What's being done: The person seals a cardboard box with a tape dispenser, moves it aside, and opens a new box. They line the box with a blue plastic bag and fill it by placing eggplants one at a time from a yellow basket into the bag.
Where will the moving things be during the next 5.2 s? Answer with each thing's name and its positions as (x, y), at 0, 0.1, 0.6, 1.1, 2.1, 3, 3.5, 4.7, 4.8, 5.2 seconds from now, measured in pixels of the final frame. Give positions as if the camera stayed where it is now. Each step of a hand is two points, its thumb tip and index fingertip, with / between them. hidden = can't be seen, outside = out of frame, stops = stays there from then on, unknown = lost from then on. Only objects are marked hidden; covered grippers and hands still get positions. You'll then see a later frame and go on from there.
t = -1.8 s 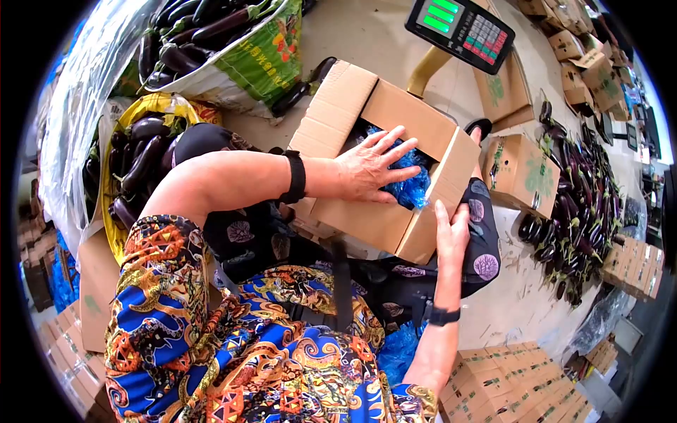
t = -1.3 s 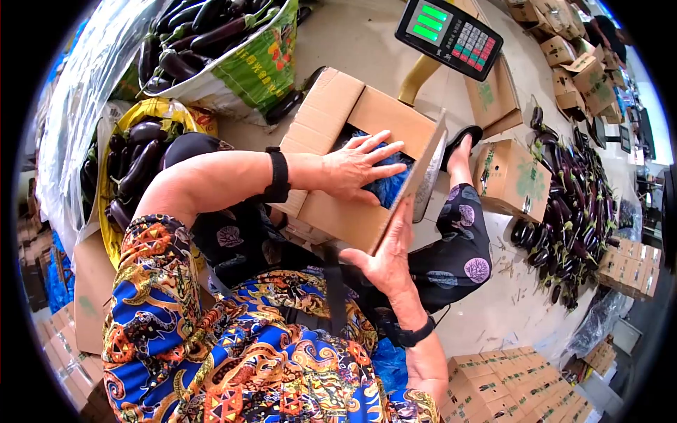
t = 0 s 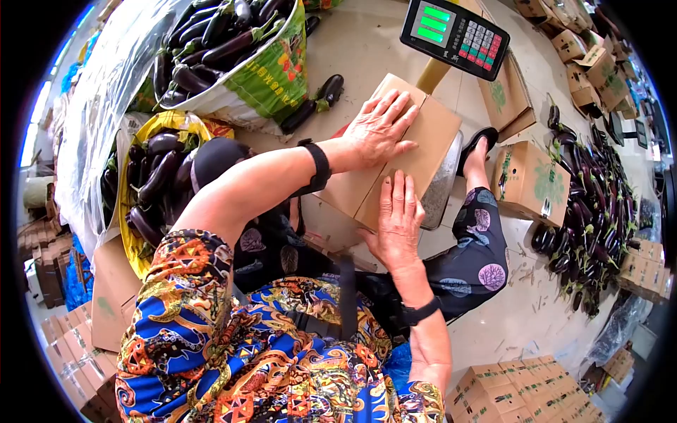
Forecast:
filled cardboard box with green print: (391, 153) (389, 157) (390, 153) (382, 152) (385, 164) (391, 178) (389, 163) stops
yellow tape dispenser: hidden hidden (485, 249) (485, 249) (509, 239) (469, 160) (416, 156) (431, 177) stops
left hand: (410, 146)/(414, 109) (408, 142)/(412, 107) (412, 127)/(423, 106) (413, 118)/(427, 98) (412, 132)/(426, 103) (437, 136)/(442, 111) (368, 79)/(383, 102) (324, 109)/(318, 112) (335, 117)/(327, 119) (363, 143)/(358, 139)
right hand: (362, 230)/(386, 183) (370, 243)/(390, 202) (499, 283)/(504, 278) (464, 281)/(471, 281) (495, 250)/(504, 240) (438, 194)/(466, 152) (401, 185)/(430, 145) (429, 203)/(448, 167) stops

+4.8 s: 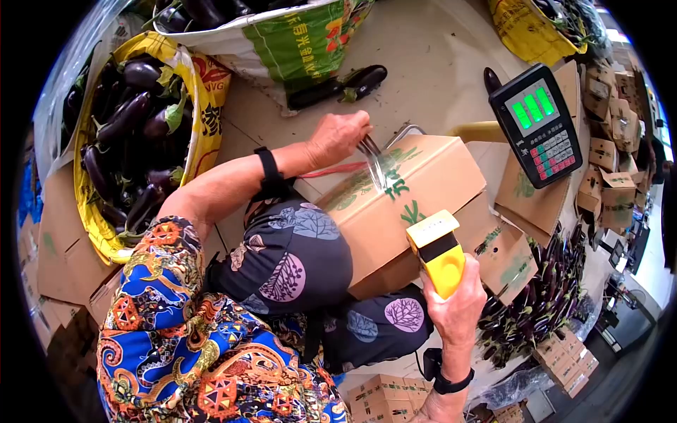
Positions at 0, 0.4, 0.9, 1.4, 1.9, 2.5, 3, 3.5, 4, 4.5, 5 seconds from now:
filled cardboard box with green print: (402, 206) (402, 205) (421, 228) (418, 238) (428, 243) (428, 238) (418, 220) (411, 203) (424, 208) (433, 230) (421, 212)
yellow tape dispenser: (438, 251) (435, 251) (435, 249) (435, 256) (433, 275) (458, 295) (427, 194) (446, 243) (428, 250) (465, 283) (443, 197)
left hand: (369, 130)/(360, 127) (380, 165)/(377, 157) (466, 181)/(485, 158) (457, 199)/(473, 178) (459, 190)/(479, 162) (423, 187)/(421, 194) (430, 149)/(426, 140) (398, 141)/(413, 132) (421, 138)/(408, 138) (429, 159)/(424, 179) (434, 147)/(441, 132)
right hand: (427, 275)/(460, 254) (425, 275)/(458, 252) (426, 275)/(460, 252) (431, 282)/(464, 259) (423, 283)/(447, 272) (446, 303)/(474, 293) (420, 224)/(455, 205) (437, 266)/(468, 251) (416, 259)/(438, 252) (447, 294)/(472, 288) (437, 228)/(471, 213)

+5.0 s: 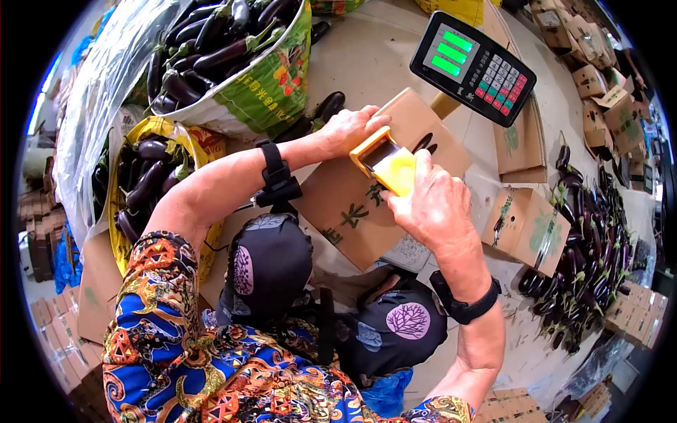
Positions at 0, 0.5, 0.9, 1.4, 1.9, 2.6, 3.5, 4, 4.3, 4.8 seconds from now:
filled cardboard box with green print: (376, 185) (375, 174) (375, 173) (378, 174) (420, 224) (359, 202) (412, 212) (414, 210) (415, 209) (412, 217)
yellow tape dispenser: (385, 162) (437, 234) (441, 275) (446, 220) (527, 252) (450, 206) (480, 263) (545, 283) (601, 341) (509, 210)
left hand: (380, 131)/(385, 118) (370, 125)/(373, 113) (373, 113)/(364, 113) (379, 116)/(372, 109) (430, 249)/(467, 219) (336, 167)/(343, 181) (412, 136)/(405, 131) (410, 132)/(406, 126) (410, 130)/(406, 129) (412, 141)/(417, 130)
right hand: (393, 192)/(422, 166) (427, 251)/(454, 238) (428, 282)/(451, 277) (405, 216)/(414, 202) (539, 254)/(528, 240) (463, 199)/(455, 190) (490, 261)/(486, 253) (547, 279)/(555, 275) (607, 337)/(606, 339) (491, 220)/(520, 209)

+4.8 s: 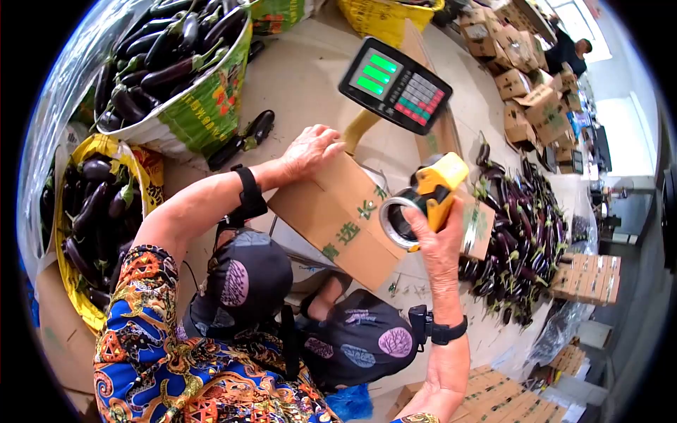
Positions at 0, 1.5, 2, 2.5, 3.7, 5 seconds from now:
filled cardboard box with green print: (341, 220) (327, 209) (327, 209) (323, 205) (318, 203) (337, 220)
yellow tape dispenser: (425, 201) (334, 188) (324, 184) (329, 188) (331, 185) (351, 206)
left hand: (337, 153)/(341, 143) (258, 122)/(256, 133) (285, 158)/(280, 164) (293, 163)/(293, 164) (336, 141)/(339, 139) (334, 147)/(327, 131)
right hand: (410, 211)/(436, 199) (345, 225)/(371, 194) (335, 216)/(360, 190) (337, 219)/(359, 190) (342, 217)/(360, 187) (357, 233)/(378, 202)

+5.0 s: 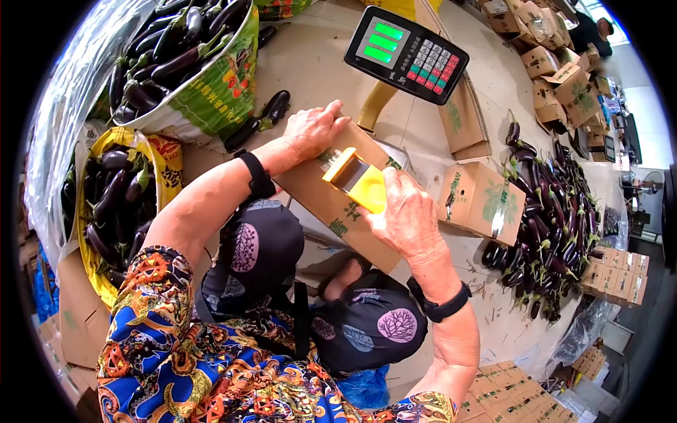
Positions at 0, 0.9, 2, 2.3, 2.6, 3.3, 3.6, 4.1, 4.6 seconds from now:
filled cardboard box with green print: (344, 196) (365, 197) (371, 201) (373, 203) (377, 202) (392, 207) (374, 203) (382, 209) (378, 208)
yellow tape dispenser: (357, 180) (429, 255) (428, 255) (426, 263) (413, 236) (387, 293) stops
left hand: (345, 120)/(338, 105) (329, 125)/(337, 115) (326, 122)/(334, 112) (329, 124)/(334, 116) (340, 120)/(342, 106) (328, 117)/(340, 129) (308, 121)/(315, 127) (364, 180)/(387, 152) (330, 125)/(343, 135)
right hand: (368, 210)/(390, 177) (422, 269)/(445, 254) (402, 238)/(404, 233) (401, 245)/(404, 240) (409, 252)/(418, 249) (445, 216)/(433, 199) (444, 215)/(446, 204) (396, 214)/(420, 190) (418, 213)/(400, 201)

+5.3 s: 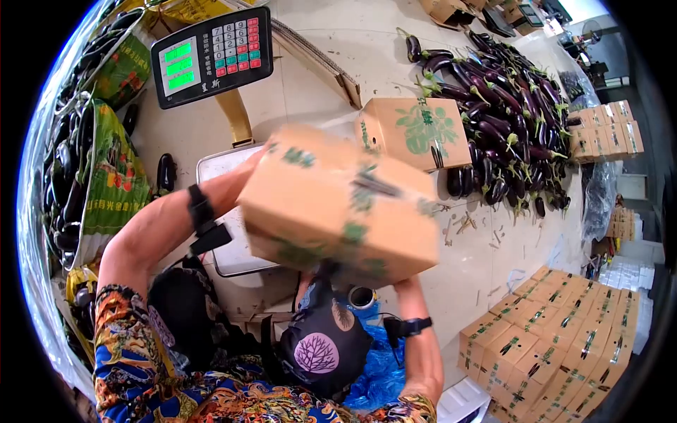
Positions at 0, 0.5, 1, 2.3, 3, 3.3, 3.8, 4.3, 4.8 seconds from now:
filled cardboard box with green print: (341, 206) (440, 118) (457, 113) (442, 118) (448, 112) stops
flattened cardboard box: (317, 61) (317, 61) (317, 61) (317, 61) (317, 61) (305, 24) (334, 77) (335, 94) (398, 95)
flattened cardboard box: (311, 67) (311, 67) (311, 67) (311, 67) (311, 67) (289, 26) (289, 24) (292, 32) (275, 52)
left hand: (287, 140)/(307, 147) (391, 106)/(385, 117) (422, 106)/(405, 94) (398, 143)/(395, 138) (336, 54)/(293, 61) (339, 50)/(304, 33) (307, 60)/(298, 38) (300, 56)/(293, 31) (246, 85)/(247, 68)
right hand: (414, 227)/(396, 219) (495, 169)/(483, 164) (489, 157)/(474, 156) (464, 153)/(451, 152) (354, 90)/(359, 64) (341, 76)/(342, 69) (368, 126)/(381, 114) (356, 152)/(368, 143) (425, 163)/(428, 154)

